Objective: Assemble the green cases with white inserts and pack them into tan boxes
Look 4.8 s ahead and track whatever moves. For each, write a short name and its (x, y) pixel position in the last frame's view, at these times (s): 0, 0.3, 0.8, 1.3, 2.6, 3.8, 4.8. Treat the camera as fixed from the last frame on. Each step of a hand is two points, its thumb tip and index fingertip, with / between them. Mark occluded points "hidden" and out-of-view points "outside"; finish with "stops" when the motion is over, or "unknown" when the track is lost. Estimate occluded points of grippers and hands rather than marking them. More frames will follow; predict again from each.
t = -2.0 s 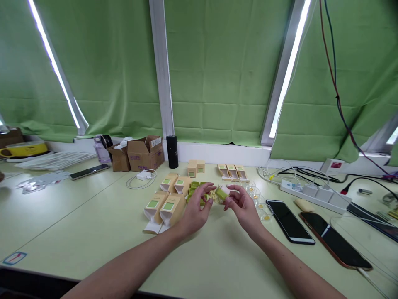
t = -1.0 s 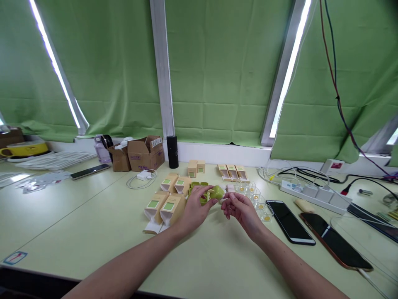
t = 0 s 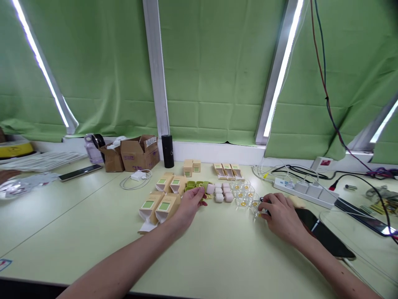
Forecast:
green case with white insert: (207, 188) (206, 187) (202, 183) (201, 183) (210, 190) (211, 192) (212, 196)
clear plastic cover: (256, 208) (243, 199) (221, 192) (221, 194) (219, 197) (216, 200) (213, 203)
right hand: (265, 212)/(260, 213) (250, 201)/(251, 203) (228, 189)/(226, 183) (217, 202)/(225, 186) (219, 197)/(221, 192) (220, 196)/(221, 194) (215, 203)/(215, 192)

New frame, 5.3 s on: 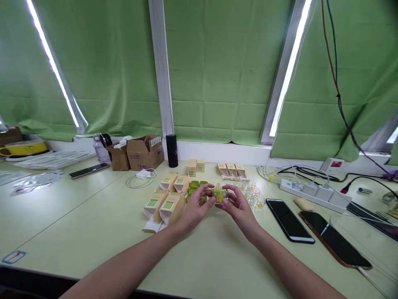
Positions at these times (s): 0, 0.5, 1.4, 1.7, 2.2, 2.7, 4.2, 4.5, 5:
green case with white insert: (219, 193) (219, 193) (222, 192) (221, 193) (218, 195) (218, 201) (223, 212) stops
clear plastic cover: (219, 200) (219, 199) (224, 198) (225, 198) (223, 196) (223, 204) (222, 222) stops
left hand: (217, 197)/(214, 188) (220, 204)/(215, 189) (217, 203)/(214, 187) (214, 198)/(212, 187) (222, 203)/(217, 188) (220, 212)/(221, 195) (223, 182)/(226, 182) (231, 183)/(229, 178) (224, 170)/(226, 167)
right hand: (223, 199)/(224, 190) (223, 199)/(224, 189) (230, 195)/(228, 188) (230, 195)/(228, 189) (225, 200)/(230, 186) (234, 195)/(236, 185) (235, 188)/(233, 191) stops

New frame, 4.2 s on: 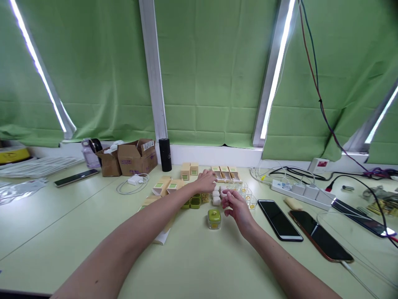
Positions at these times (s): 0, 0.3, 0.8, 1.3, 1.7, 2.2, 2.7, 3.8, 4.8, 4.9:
tan box with green label: (216, 172) (215, 170) (214, 169) (222, 174) (227, 181) (224, 186) (213, 202) (201, 184) (209, 189) (209, 189)
left hand: (216, 185)/(218, 185) (224, 186)/(222, 181) (217, 173)/(218, 171) (209, 210)/(219, 196) (207, 224)/(222, 214) (213, 200)/(212, 179) (199, 200)/(207, 196) (199, 190)/(196, 182) (205, 202)/(201, 184) (207, 205)/(205, 187)
right hand: (225, 191)/(224, 194) (224, 191)/(223, 196) (226, 190)/(224, 194) (232, 183)/(228, 186) (231, 185)/(226, 184) (221, 197)/(225, 183) (221, 208)/(223, 191) (217, 208)/(221, 189) (220, 203)/(216, 188) (220, 203)/(216, 188)

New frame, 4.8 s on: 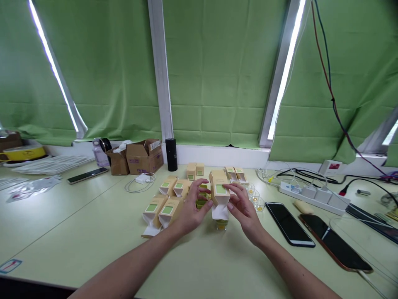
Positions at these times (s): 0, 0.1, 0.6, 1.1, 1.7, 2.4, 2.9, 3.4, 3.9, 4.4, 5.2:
left hand: (213, 201)/(209, 184) (215, 205)/(213, 187) (215, 200)/(214, 188) (215, 200)/(214, 189) (216, 202)/(216, 192) (217, 206)/(217, 192) (224, 220)/(219, 188) (217, 207)/(214, 189) (215, 205)/(211, 191) (216, 203)/(212, 192) (216, 201)/(213, 195)
right hand: (229, 203)/(225, 188) (229, 203)/(224, 188) (227, 203)/(223, 189) (225, 206)/(222, 191) (225, 204)/(223, 193) (227, 200)/(224, 192) (228, 199)/(225, 190) (228, 202)/(222, 192) (227, 205)/(221, 193) stops

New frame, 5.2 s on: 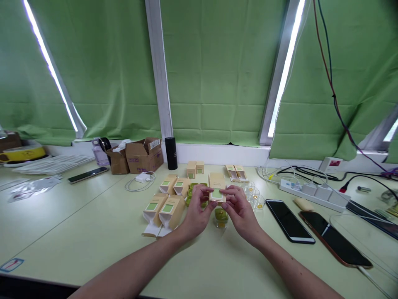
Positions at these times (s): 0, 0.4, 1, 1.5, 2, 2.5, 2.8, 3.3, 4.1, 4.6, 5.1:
green case with white insert: (221, 215) (221, 215) (221, 215) (220, 215) (226, 209) (230, 208) (230, 208) (231, 207) (229, 191) (229, 193) (222, 200)
clear plastic cover: (221, 225) (221, 225) (221, 225) (220, 224) (225, 218) (229, 217) (229, 217) (229, 215) (224, 192) (224, 195) (219, 206)
tan box with green label: (217, 189) (217, 189) (217, 182) (207, 182) (213, 194) (216, 211) (216, 211) (216, 214) (219, 216) (219, 216) (219, 219)
left hand: (216, 200)/(213, 193) (216, 201)/(213, 192) (211, 196)/(210, 181) (207, 188)/(200, 178) (208, 200)/(207, 184) (209, 215)/(211, 194) (211, 207)/(213, 208) (211, 199)/(216, 196) (206, 208)/(216, 190) stops
right hand: (224, 202)/(221, 194) (224, 201)/(220, 192) (225, 206)/(226, 183) (223, 211)/(220, 195) (230, 217)/(225, 205) (232, 216)/(228, 204) (233, 215)/(228, 204) (234, 214)/(229, 202) (233, 195)/(238, 186) (231, 195)/(235, 188) (225, 205)/(224, 197)

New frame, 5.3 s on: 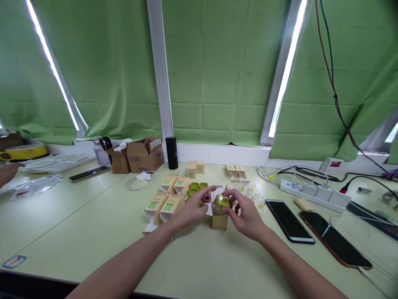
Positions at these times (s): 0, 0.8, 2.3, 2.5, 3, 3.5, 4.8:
green case with white insert: (223, 201) (219, 209) (220, 212) (220, 212) (220, 212) (220, 212) hidden
left hand: (206, 209)/(217, 190) (207, 209)/(217, 190) (209, 208)/(219, 189) (208, 204)/(219, 190) (213, 204)/(219, 189) (217, 203)/(217, 191) (216, 205)/(211, 192)
right hand: (225, 208)/(224, 200) (225, 205)/(221, 208) (230, 194)/(230, 196) (230, 196)/(230, 195) (232, 203)/(230, 195) (231, 206)/(230, 195) (222, 206)/(226, 198)

